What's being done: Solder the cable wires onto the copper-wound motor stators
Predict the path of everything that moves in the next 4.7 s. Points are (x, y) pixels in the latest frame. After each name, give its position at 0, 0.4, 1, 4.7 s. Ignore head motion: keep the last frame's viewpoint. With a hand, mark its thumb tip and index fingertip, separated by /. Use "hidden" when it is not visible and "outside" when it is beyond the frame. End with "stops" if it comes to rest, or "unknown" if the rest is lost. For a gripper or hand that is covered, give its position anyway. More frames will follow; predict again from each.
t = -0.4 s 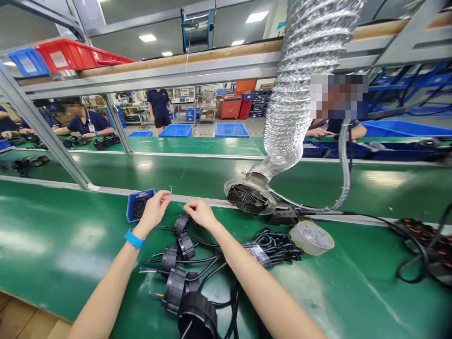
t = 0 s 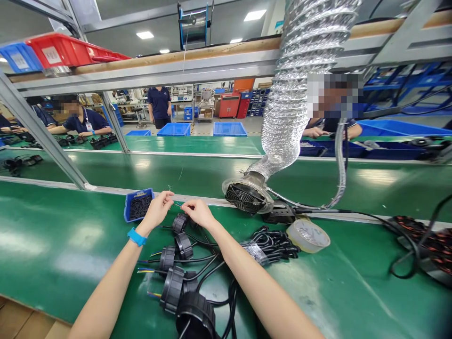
black round housing with cable: (194, 223) (194, 223) (195, 223) (187, 215)

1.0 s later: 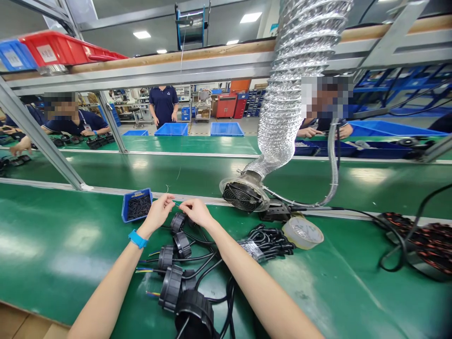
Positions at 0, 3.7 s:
black round housing with cable: (193, 222) (185, 214)

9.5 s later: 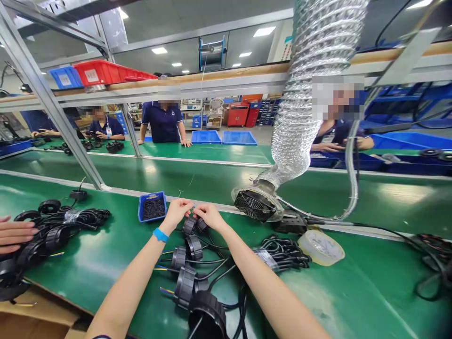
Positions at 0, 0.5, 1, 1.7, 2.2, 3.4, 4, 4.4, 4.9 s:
black round housing with cable: (189, 226) (189, 226) (189, 226) (189, 226) (189, 226) (189, 226) (189, 226) (189, 226) (194, 234)
left hand: (196, 203)/(193, 206) (173, 198)/(172, 199) (142, 209)/(144, 208) (170, 199)/(170, 199) (183, 202)/(183, 203) (186, 205)/(186, 208) (192, 209)/(191, 210) (126, 203)/(125, 207) (124, 210)/(122, 212)
right hand: (192, 210)/(192, 216) (192, 210)/(191, 216) (190, 212)/(190, 218) (190, 212)/(190, 218) (190, 212)/(188, 217) (190, 212)/(190, 218) (194, 213)/(196, 219) (195, 203)/(193, 199) (172, 231)/(173, 234)

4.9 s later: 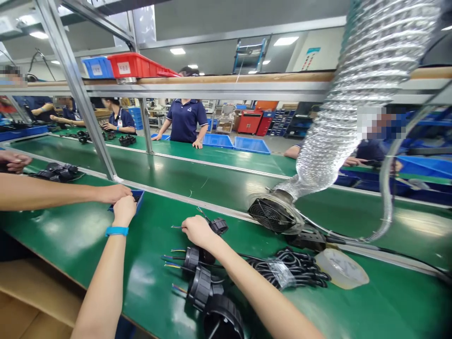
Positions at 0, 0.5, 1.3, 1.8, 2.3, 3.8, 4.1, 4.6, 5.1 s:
left hand: (136, 202)/(134, 204) (134, 205)/(135, 205) (132, 199)/(134, 198) (133, 197)/(134, 198) (141, 193)/(142, 188) (182, 205)/(180, 204) (182, 205)/(181, 204) (182, 205)/(181, 206) (182, 212)/(180, 211)
right hand: (184, 230)/(184, 233) (186, 217)/(182, 222) (187, 215)/(183, 220) (186, 216)/(182, 220) (186, 215)/(182, 220) (190, 213)/(185, 219) (189, 214)/(184, 219) (188, 214)/(183, 220) (186, 213)/(182, 217)

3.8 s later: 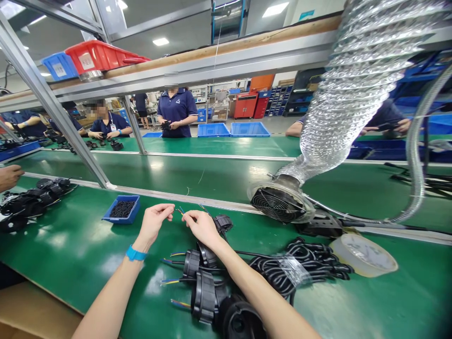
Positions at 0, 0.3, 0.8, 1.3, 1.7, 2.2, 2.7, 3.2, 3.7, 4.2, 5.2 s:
black round housing with cable: hidden hidden hidden (204, 240) hidden hidden hidden (201, 229) (215, 213) stops
black round housing with cable: (207, 254) (207, 254) (207, 254) (207, 254) (207, 254) (207, 254) (207, 254) (207, 254) (202, 265) (215, 255) (208, 255)
left hand: (175, 209)/(175, 207) (176, 208)/(176, 207) (176, 208)/(175, 209) (177, 216)/(176, 215) (176, 206)/(174, 198) (175, 208)/(174, 198) (181, 214)/(181, 215) (170, 208)/(169, 196) (135, 209)/(130, 209) (131, 212)/(132, 211) (132, 198)/(134, 198)
right hand: (186, 216)/(182, 223) (186, 217)/(181, 223) (185, 217)/(180, 223) (182, 216)/(178, 220) (184, 216)/(180, 222) (184, 218)/(180, 225) (182, 221)/(183, 225) (190, 214)/(192, 216) (173, 257)/(179, 259) (190, 249)/(195, 251) (194, 221)/(189, 220)

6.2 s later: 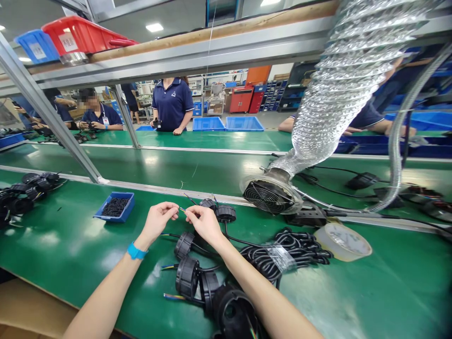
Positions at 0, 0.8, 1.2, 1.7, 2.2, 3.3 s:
left hand: (180, 209)/(179, 208) (177, 205)/(175, 199) (176, 205)/(174, 199) (177, 205)/(175, 200) (179, 206)/(177, 202) (181, 210)/(183, 205)

